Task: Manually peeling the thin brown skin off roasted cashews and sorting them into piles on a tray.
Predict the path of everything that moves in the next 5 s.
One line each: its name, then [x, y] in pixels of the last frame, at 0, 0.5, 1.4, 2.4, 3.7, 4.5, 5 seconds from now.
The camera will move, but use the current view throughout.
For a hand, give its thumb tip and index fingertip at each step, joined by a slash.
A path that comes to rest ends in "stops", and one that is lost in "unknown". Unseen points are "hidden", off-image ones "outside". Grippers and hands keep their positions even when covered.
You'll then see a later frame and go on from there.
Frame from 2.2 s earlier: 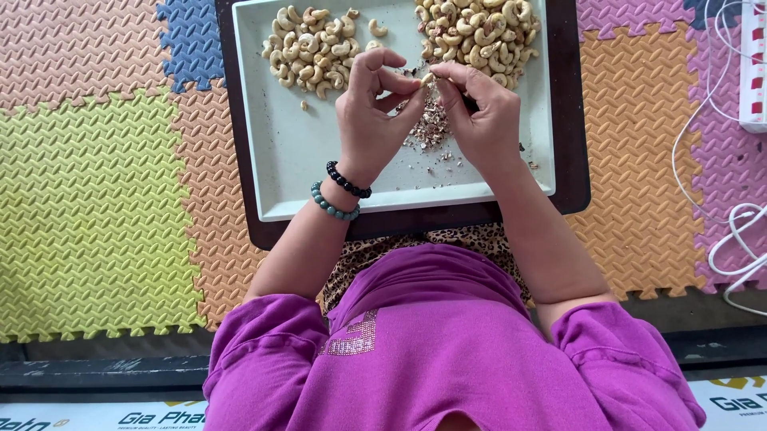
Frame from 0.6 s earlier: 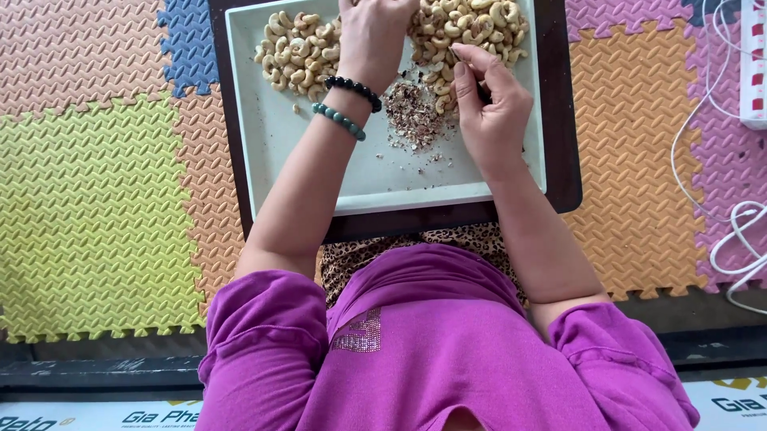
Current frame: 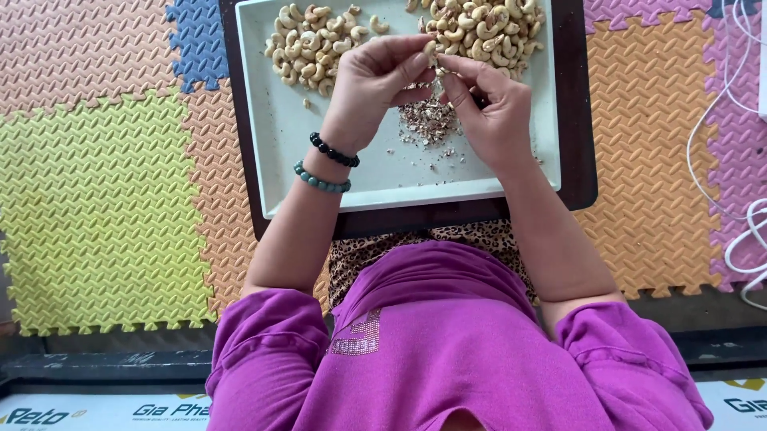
small black-handled peeling knife: [478, 98] [471, 101] [472, 102] [486, 92] [485, 101] [474, 102] [493, 92]
pale cashew: [430, 53] [425, 62] [425, 65] [425, 59] [403, 50] [433, 73] hidden
left hand: [420, 61]/[427, 41] [418, 73]/[427, 46] [421, 78]/[428, 57] [421, 73]/[424, 48] [390, 59]/[401, 53] [420, 78]/[428, 76] [370, 42]/[367, 27]
right hand: [443, 83]/[441, 57] [437, 90]/[433, 64] [436, 95]/[432, 69] [454, 72]/[452, 45] [453, 80]/[454, 57] [442, 83]/[439, 63] [463, 69]/[465, 48]

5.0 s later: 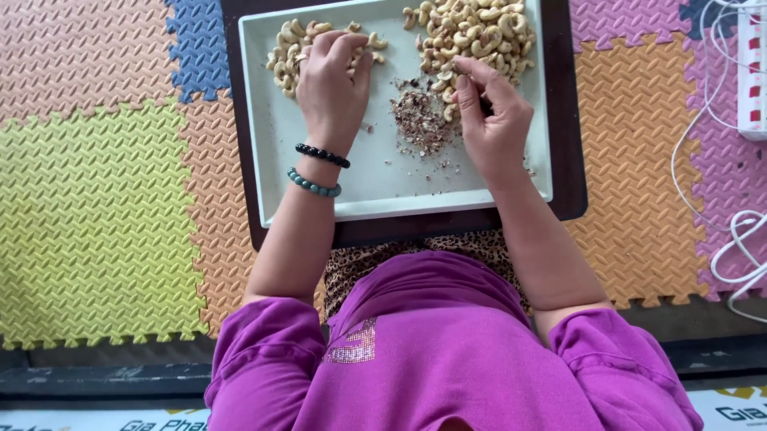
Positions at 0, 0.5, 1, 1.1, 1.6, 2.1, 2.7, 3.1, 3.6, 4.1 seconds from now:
small black-handled peeling knife: [485, 104] [484, 105] [478, 103] [478, 104] [471, 105] [471, 113] [465, 113] [469, 112] [465, 113] [467, 117]
left hand: [367, 55]/[365, 41] [390, 26]/[394, 30] [326, 25]/outside [328, 21]/outside [349, 36]/[352, 21] [422, 96]/[425, 57] [421, 98]/[422, 62] [420, 95]/[421, 61] [423, 102]/[426, 68] [424, 108]/[427, 77]
right hand: [456, 82]/[458, 62] [457, 85]/[457, 62] [450, 82]/[451, 59] [449, 83]/[450, 61] [443, 85]/[442, 67] [438, 100]/[436, 75] [432, 100]/[428, 80] [435, 98]/[443, 64] [432, 102]/[434, 73] [431, 110]/[435, 78]

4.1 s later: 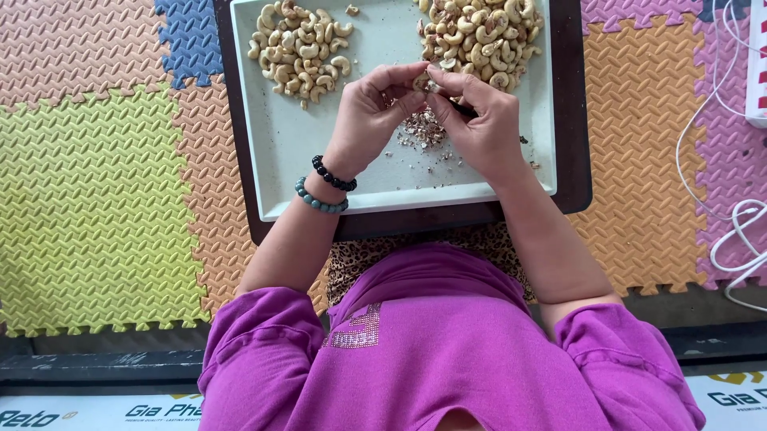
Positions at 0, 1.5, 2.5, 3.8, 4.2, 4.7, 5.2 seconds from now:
cashew with brown skin patches: [421, 81] [418, 85] [416, 80] [412, 85] [414, 84] [403, 72] [412, 73]
left hand: [421, 100]/[424, 68] [418, 104]/[420, 75] [419, 99]/[421, 70] [414, 95]/[400, 94] [413, 98]/[402, 95] [410, 83]/[391, 52] [405, 80]/[409, 55]
right hand: [428, 102]/[432, 70] [427, 102]/[425, 74] [430, 86]/[427, 72] [422, 93]/[419, 76] stops

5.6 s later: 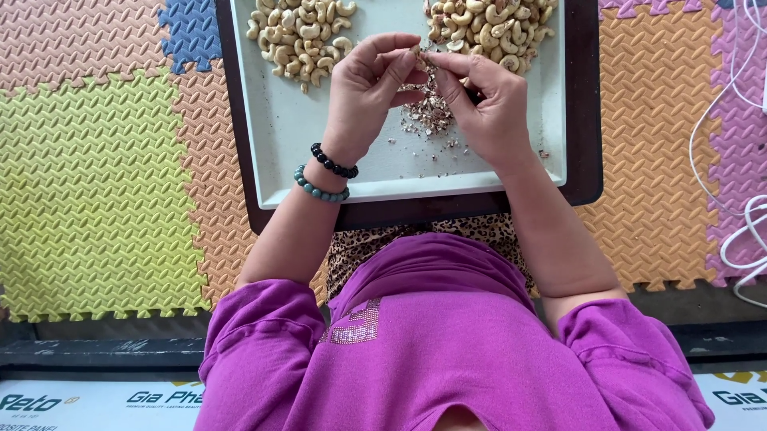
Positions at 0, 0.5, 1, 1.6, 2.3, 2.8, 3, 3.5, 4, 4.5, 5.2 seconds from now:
left hand: [410, 62]/[413, 39] [417, 73]/[416, 37] [417, 70]/[418, 36] [418, 69]/[426, 39] [424, 78]/[426, 45] [423, 73]/[425, 37] [423, 77]/[423, 41] [416, 86]/[422, 48] [423, 82]/[424, 50] [423, 78]/[426, 34] [426, 82]/[434, 42]
right hand: [435, 77]/[429, 57] [431, 83]/[427, 59] [434, 74]/[428, 54] [432, 78]/[434, 45] [436, 78]/[434, 47] [435, 79]/[437, 49] [435, 76]/[437, 50] [433, 80]/[426, 59] [443, 66]/[438, 44] [432, 84]/[434, 50] [431, 85]/[440, 53]

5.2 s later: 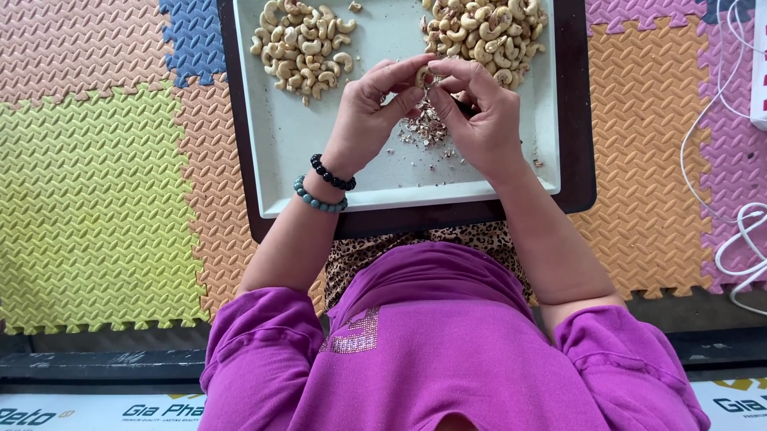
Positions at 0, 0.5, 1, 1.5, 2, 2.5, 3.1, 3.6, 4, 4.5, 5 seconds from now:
left hand: [422, 94]/[429, 56] [422, 99]/[422, 70] [421, 95]/[423, 57] [419, 93]/[423, 60] [421, 96]/[426, 77] [420, 98]/[424, 62] [423, 95]/[426, 57] [424, 99]/[426, 68] [421, 92]/[426, 58] stops
right hand: [427, 97]/[435, 66] [431, 87]/[428, 66] [431, 91]/[434, 57] [432, 88]/[431, 59] [434, 88]/[427, 69] [430, 96]/[430, 62] [435, 84]/[436, 56] [436, 78]/[431, 63] [433, 93]/[425, 64] [435, 87]/[436, 54] [432, 93]/[429, 74]

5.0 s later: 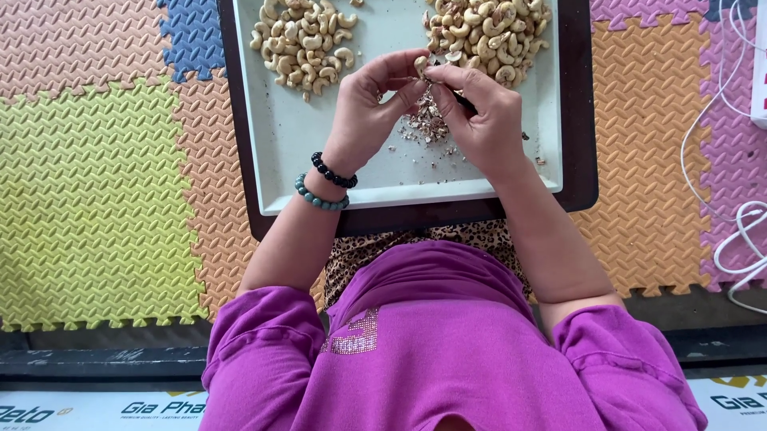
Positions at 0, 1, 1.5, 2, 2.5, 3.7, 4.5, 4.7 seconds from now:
small black-handled peeling knife: [465, 102] [475, 100] [462, 102] [483, 105] [504, 96] [479, 98] [486, 101] [477, 100]
left hand: [424, 92]/[424, 54] [426, 91]/[428, 56] [424, 94]/[431, 65] [431, 97]/[427, 70] [373, 53]/[375, 39] [421, 73]/[430, 53] [417, 77]/[425, 60] [423, 81]/[429, 54]
right hand: [433, 91]/[430, 71] [439, 84]/[440, 56] [434, 93]/[433, 65] [442, 85]/[434, 66] [476, 66]/[479, 49] [443, 87]/[446, 63] [448, 73]/[444, 56] [441, 84]/[442, 59]

